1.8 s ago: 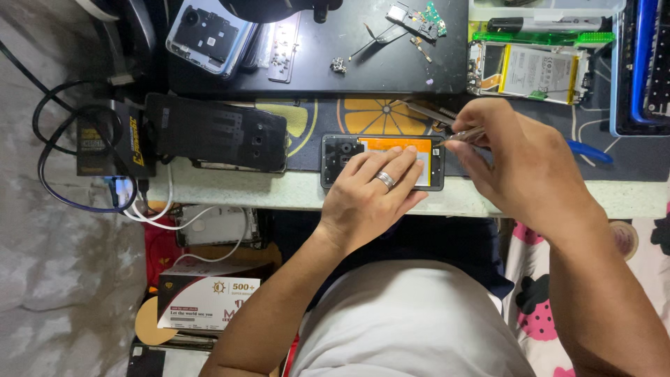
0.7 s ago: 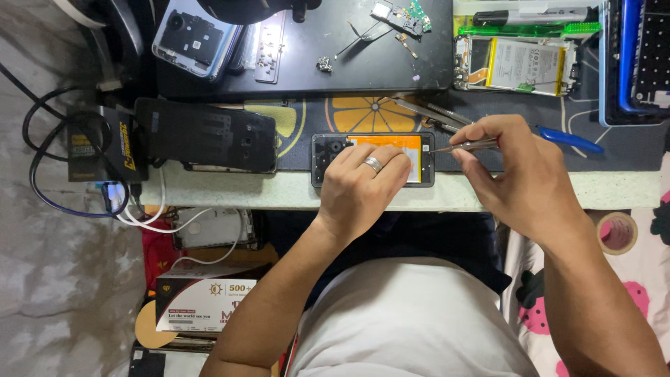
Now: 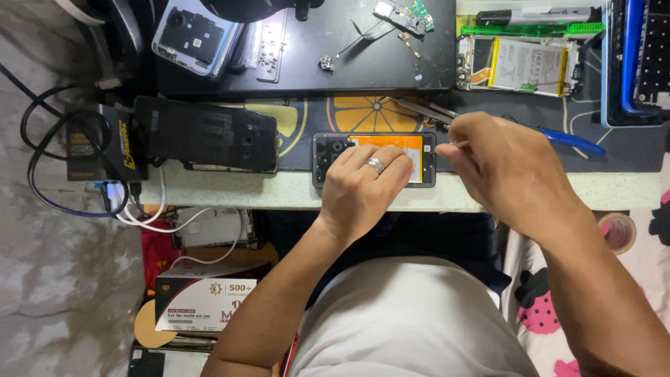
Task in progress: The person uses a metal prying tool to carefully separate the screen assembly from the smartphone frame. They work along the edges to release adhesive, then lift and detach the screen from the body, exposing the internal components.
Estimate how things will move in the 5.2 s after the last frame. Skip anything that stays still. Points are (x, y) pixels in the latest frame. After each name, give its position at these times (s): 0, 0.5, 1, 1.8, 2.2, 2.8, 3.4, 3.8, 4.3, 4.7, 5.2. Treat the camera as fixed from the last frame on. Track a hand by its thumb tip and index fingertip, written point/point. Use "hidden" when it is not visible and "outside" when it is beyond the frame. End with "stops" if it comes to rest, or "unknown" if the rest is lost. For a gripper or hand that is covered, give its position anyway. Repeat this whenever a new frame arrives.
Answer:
metal precision screwdriver with red cap: (462, 143) (456, 145) (453, 138) (458, 130) (462, 130) (456, 137) (457, 140) (458, 142) (463, 143) (472, 151) (477, 157)
left hand: (405, 167)/(404, 164) (381, 126)/(379, 123) (419, 190)/(415, 166) (417, 189)/(412, 166) (416, 187)/(414, 164) (416, 189)/(413, 166) (416, 188)/(412, 167) (417, 189)/(412, 166) (416, 167)/(416, 150) (397, 161)/(397, 156) (384, 113)/(377, 102)
right hand: (440, 154)/(460, 134) (436, 155)/(456, 126) (443, 150)/(453, 126) (436, 141)/(461, 117) (445, 141)/(467, 122) (438, 148)/(454, 128) (444, 151)/(459, 125) (446, 150)/(457, 126) (450, 156)/(466, 127) (457, 156)/(482, 131) (458, 166)/(479, 141)

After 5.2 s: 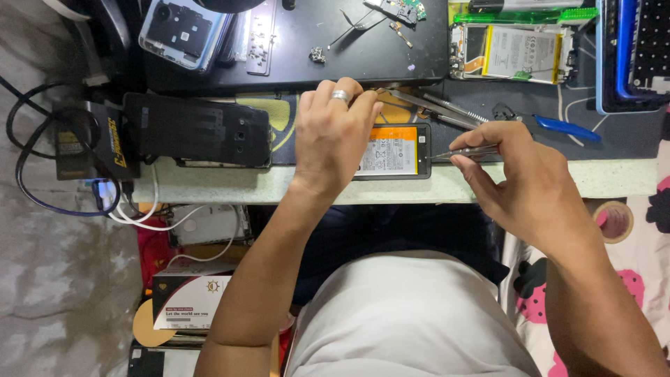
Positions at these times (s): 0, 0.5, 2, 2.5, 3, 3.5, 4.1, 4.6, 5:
metal precision screwdriver with red cap: (476, 152) (468, 151) (459, 149) (460, 151) (458, 153) (457, 154) (461, 156) (471, 160) (478, 162)
left hand: (380, 107)/(372, 96) (406, 180)/(405, 161) (406, 183)/(404, 163) (406, 184)/(404, 163) (406, 184)/(405, 163) (406, 184)/(404, 163) (408, 170)/(405, 161) (393, 153)/(391, 150) (379, 105)/(376, 95)
right hand: (457, 161)/(478, 136) (447, 159)/(469, 135) (435, 156)/(459, 135) (439, 161)/(464, 139) (438, 163)/(462, 141) (440, 164)/(461, 141) (446, 163)/(458, 141) (453, 162)/(490, 145) (460, 163)/(492, 147)

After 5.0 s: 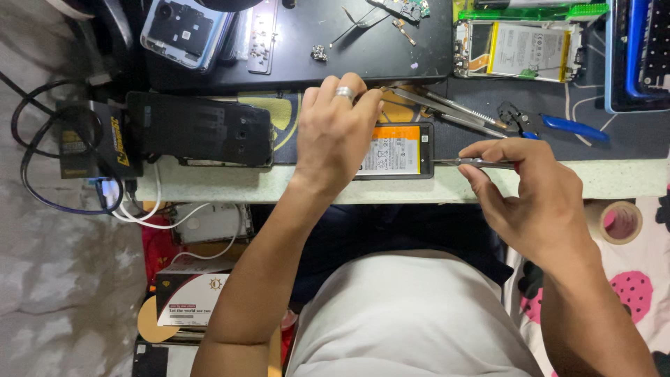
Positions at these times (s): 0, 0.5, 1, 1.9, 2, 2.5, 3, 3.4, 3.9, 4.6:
metal precision screwdriver with red cap: (482, 162) (471, 160) (457, 157) (437, 156) (451, 148) (439, 155) (451, 151) (457, 150) (452, 154) (455, 157)
left hand: (381, 104)/(379, 93) (412, 180)/(410, 158) stops
right hand: (463, 164)/(497, 147) (452, 163)/(483, 145) (436, 167)/(450, 149) (431, 161)/(446, 148) (435, 161)/(451, 143) (433, 160)/(439, 145) (434, 160)/(456, 141) (437, 163)/(460, 138) (437, 165)/(450, 144) (439, 165)/(453, 146)

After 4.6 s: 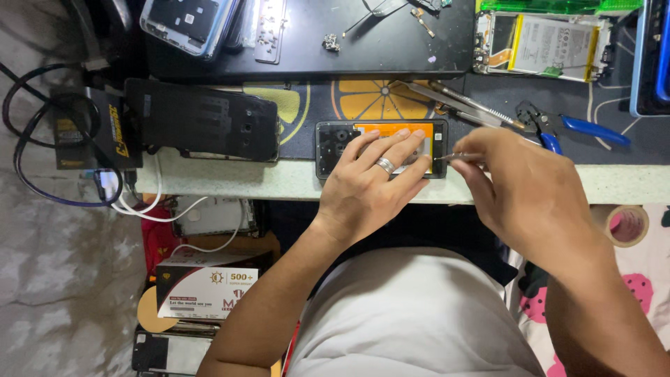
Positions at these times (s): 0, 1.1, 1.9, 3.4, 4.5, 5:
metal precision screwdriver with red cap: (469, 157) (481, 167) (502, 162) (462, 159) (459, 161) (476, 161)
left hand: (423, 179)/(423, 157) (418, 166)/(418, 159) (403, 184)/(396, 152) (408, 174)/(402, 148) stops
right hand: (452, 165)/(467, 146) (463, 170)/(500, 155) (481, 161)/(519, 149) (460, 170)/(469, 153) (456, 171)/(468, 154) (456, 169)/(477, 148)

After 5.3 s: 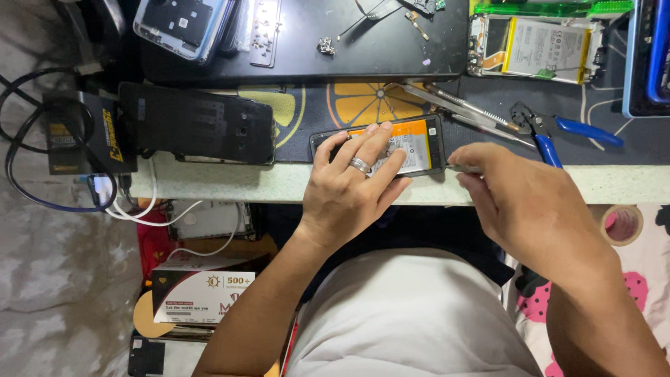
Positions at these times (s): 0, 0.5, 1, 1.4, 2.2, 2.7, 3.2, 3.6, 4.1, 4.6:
metal precision screwdriver with red cap: (468, 169) (468, 168) (472, 165) (476, 163) (494, 168) (492, 169) (489, 171) (504, 172) (503, 163) (501, 165)
left hand: (405, 180)/(399, 153) (406, 180)/(399, 153) (404, 180)/(400, 152) (403, 178)/(400, 152) (429, 181)/(421, 172) (415, 179)/(421, 166) (424, 176)/(422, 170) (437, 179)/(443, 167) (431, 169)/(431, 162) (435, 165)/(431, 165)
right hand: (454, 178)/(462, 154) (456, 178)/(463, 154) (458, 176)/(471, 153) (462, 172)/(473, 149) (479, 170)/(508, 152) (474, 170)/(506, 158) (475, 173)/(503, 162) (488, 169)/(524, 156) (486, 163)/(520, 158) (485, 164)/(516, 153)

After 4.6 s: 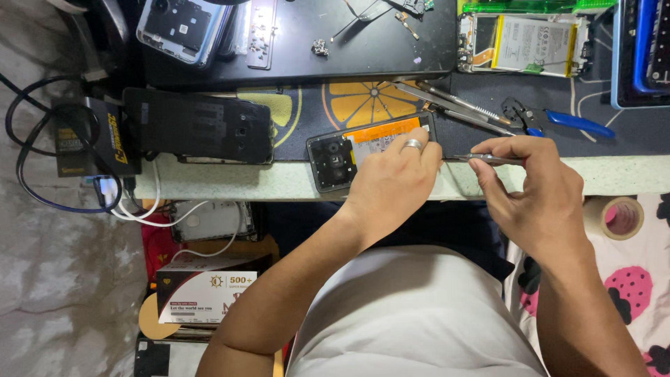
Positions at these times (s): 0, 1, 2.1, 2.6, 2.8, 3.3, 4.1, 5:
opened black smartphone with orange and white battery: (373, 153) (372, 152) (391, 169) (401, 159) (400, 155) (395, 152) (377, 162) (373, 156)
metal precision screwdriver with red cap: (490, 159) (493, 161) (429, 164) (456, 163) (455, 164) (447, 171) (506, 162) (480, 150)
left hand: (427, 162)/(422, 162) (380, 100)/(380, 83) (370, 199)/(370, 149) (373, 195)/(337, 119) (374, 187)/(329, 123) (365, 171)/(343, 120) (366, 165)/(370, 114) (381, 190)/(389, 140)
right hand: (475, 159)/(504, 147) (475, 160)/(510, 153) (419, 201)/(423, 146) (430, 193)/(444, 145) (429, 192)/(446, 144) (428, 195)/(447, 148) (485, 163)/(467, 165) (460, 155)/(482, 135)

